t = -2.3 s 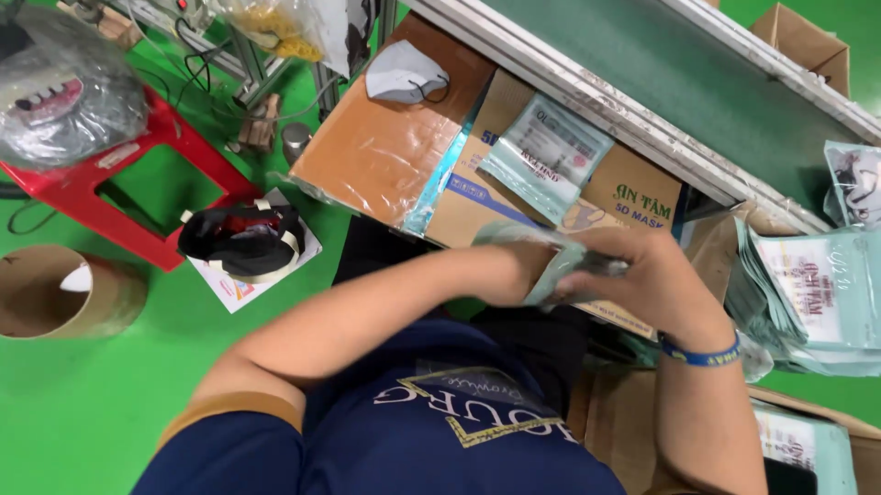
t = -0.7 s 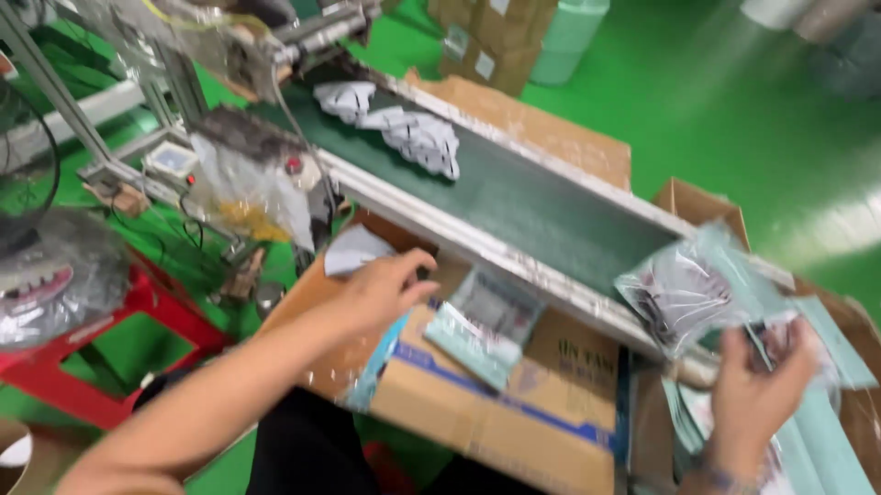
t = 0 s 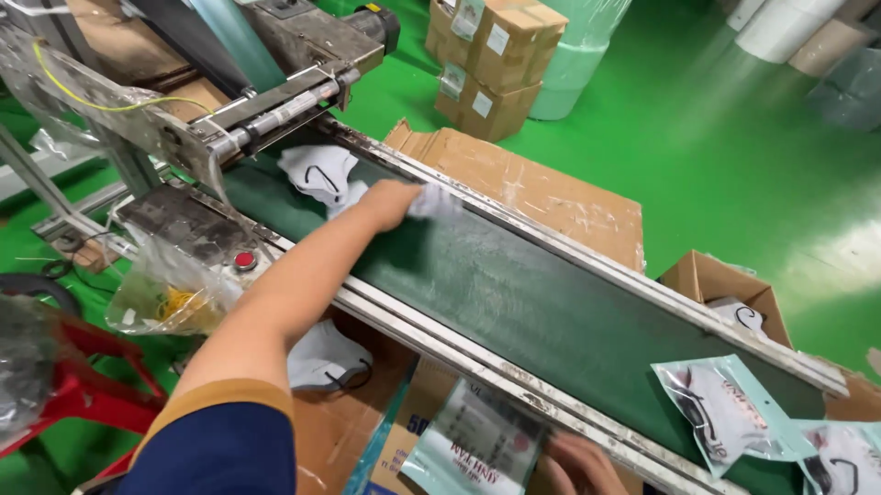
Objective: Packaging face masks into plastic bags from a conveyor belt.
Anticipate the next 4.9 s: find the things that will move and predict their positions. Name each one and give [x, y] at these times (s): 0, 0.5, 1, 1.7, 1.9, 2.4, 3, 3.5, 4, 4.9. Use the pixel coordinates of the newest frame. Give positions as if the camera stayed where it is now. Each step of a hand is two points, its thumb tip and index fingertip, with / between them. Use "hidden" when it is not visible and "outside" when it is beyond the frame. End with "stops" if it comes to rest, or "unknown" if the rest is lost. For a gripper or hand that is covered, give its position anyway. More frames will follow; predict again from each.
stack of grey face masks: [420, 203] [462, 395] [439, 488] outside outside outside [424, 484] outside outside [675, 430]
teal plastic mask bag: hidden hidden hidden hidden [487, 406] [483, 403] [500, 487] outside outside [687, 408]
left hand: [416, 206]/[416, 200] [438, 435]/[434, 346] outside/[440, 423] outside/[439, 460] outside outside/[463, 454] [424, 477]/[435, 454] outside outside [432, 300]/[447, 256]

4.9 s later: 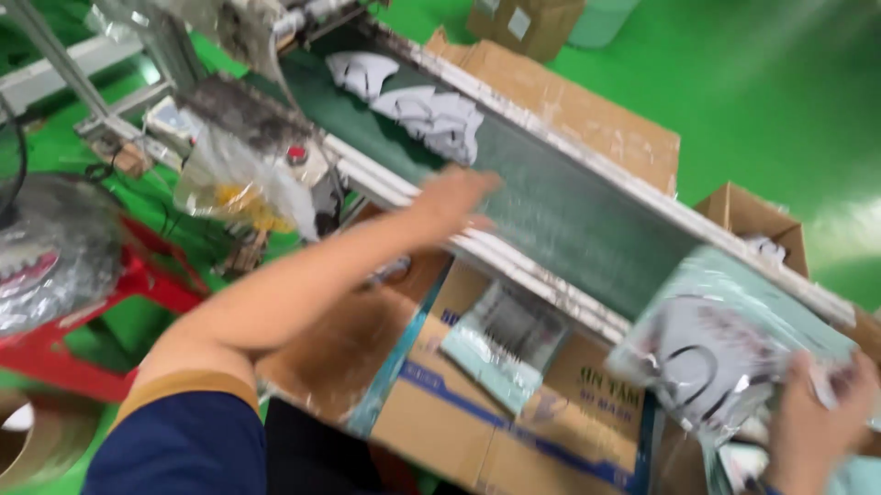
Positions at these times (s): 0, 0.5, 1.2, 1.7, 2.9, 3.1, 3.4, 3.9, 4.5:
stack of grey face masks: [705, 360] [737, 324] stops
teal plastic mask bag: [719, 344] [743, 323] stops
stack of grey face masks: [432, 120] [436, 140] [494, 386] [469, 425] [477, 426] [468, 442] [474, 429] [508, 368] [509, 479]
teal plastic mask bag: hidden hidden hidden [515, 331] [519, 328] [513, 329] [519, 362] [543, 379] [508, 474]
left hand: [477, 227]/[497, 183] [447, 152]/[452, 144] [462, 415]/[484, 323] [441, 436]/[460, 369] [461, 429]/[484, 367] [457, 441]/[475, 398] [457, 425]/[474, 384] [478, 364]/[480, 356] [469, 469]/[466, 447]
right hand: [787, 367]/[806, 372] [643, 386]/[665, 369] [479, 403]/[505, 370] [455, 460]/[478, 395] [494, 372]/[500, 373] [505, 357]/[512, 356] [508, 353]/[498, 343] [480, 383]/[495, 343] [496, 472]/[493, 449]

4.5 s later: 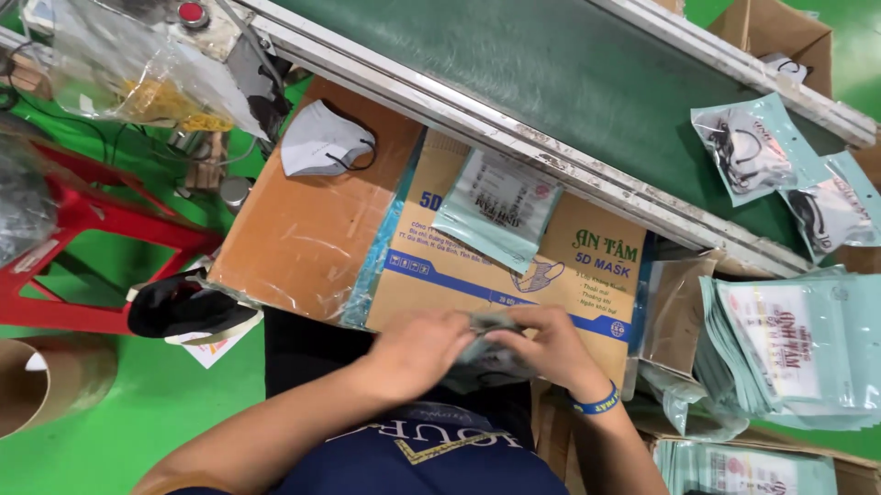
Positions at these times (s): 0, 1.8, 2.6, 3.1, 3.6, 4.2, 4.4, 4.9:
stack of grey face masks: [489, 357] [638, 196] [780, 63] stops
teal plastic mask bag: [489, 352] [651, 173] [797, 69] stops
stack of grey face masks: hidden outside outside [477, 156] [447, 253] [466, 255] [403, 297] [458, 279]
left hand: [462, 345]/[458, 325] [430, 285]/[430, 278] outside [473, 173]/[452, 110] [437, 272]/[452, 208] [438, 296]/[450, 232] [389, 280]/[403, 258] [459, 273]/[475, 246]
right hand: [489, 345]/[485, 324] [717, 212]/[703, 203] unknown

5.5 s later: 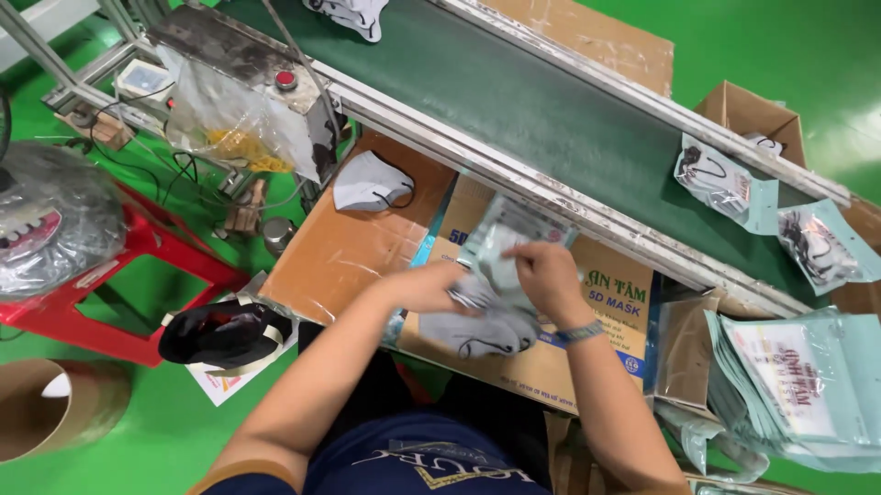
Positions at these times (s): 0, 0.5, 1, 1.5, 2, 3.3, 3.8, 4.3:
stack of grey face masks: [476, 319] [488, 279] [494, 373] [508, 397] [515, 415] [723, 213] stops
teal plastic mask bag: [512, 257] [529, 270] [488, 371] [506, 389] [507, 404] [739, 216] stops
stack of grey face masks: hidden hidden hidden hidden [433, 32] [433, 32] [430, 40] [473, 24]
left hand: [471, 320]/[483, 296] [469, 290]/[475, 280] [499, 378]/[511, 360] [492, 376]/[497, 344] [434, 409]/[436, 397] [432, 316]/[427, 304] [395, 77]/[430, 53] [449, 62]/[454, 11]
right hand: [520, 257]/[505, 249] [477, 296]/[486, 257] [492, 371]/[502, 329] [517, 382]/[510, 373] [532, 402]/[518, 385] unknown

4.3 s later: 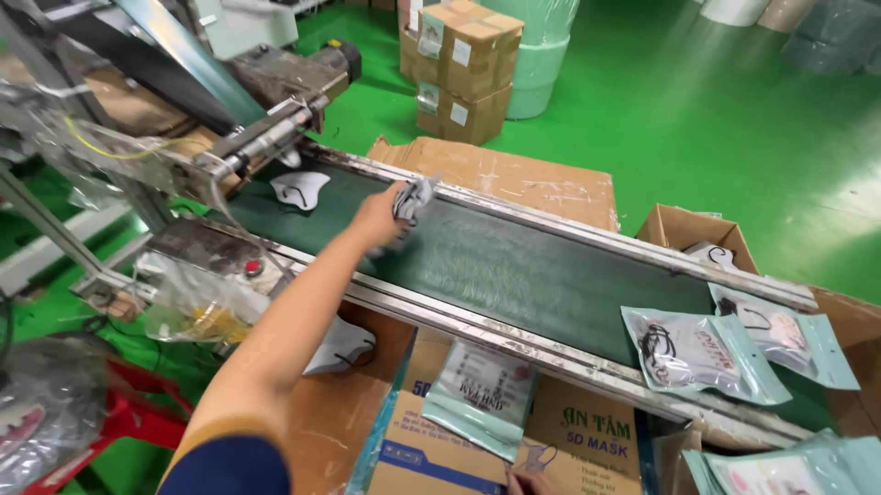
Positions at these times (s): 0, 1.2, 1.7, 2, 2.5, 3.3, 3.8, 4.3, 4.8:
stack of grey face masks: [407, 209] [411, 483] [440, 494] outside outside [404, 436] [404, 447] [401, 443] [429, 444]
teal plastic mask bag: hidden hidden hidden [474, 388] [487, 380] [472, 411] [443, 417] [440, 422] [464, 434]
left hand: [407, 225]/[406, 186] [416, 490]/[418, 417] outside/[428, 440] outside/[419, 467] [457, 490]/[473, 420] [445, 411]/[447, 398] [446, 439]/[455, 425] [447, 430]/[441, 421] [458, 434]/[469, 422]
right hand: [515, 467]/[517, 467] outside/[459, 438] [457, 485]/[454, 459] outside/[420, 486] [490, 416]/[490, 409] [443, 428]/[450, 382] [477, 447]/[473, 409] [456, 467]/[453, 417] [452, 459]/[448, 420]

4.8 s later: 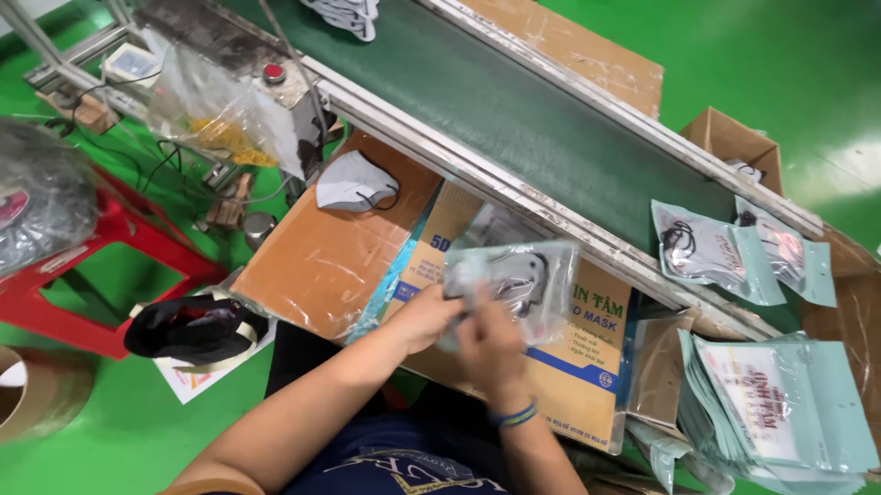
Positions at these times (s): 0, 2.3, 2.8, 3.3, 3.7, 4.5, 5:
stack of grey face masks: [498, 285] [536, 414] [734, 257] [732, 209] stops
teal plastic mask bag: [512, 289] [536, 407] [742, 252] [734, 207] stops
stack of grey face masks: [344, 14] [344, 14] [344, 14] [413, 77] [519, 148] [463, 304] [453, 321]
right hand: [472, 316]/[479, 280] [500, 408]/[491, 385] [703, 325]/[733, 314] unknown

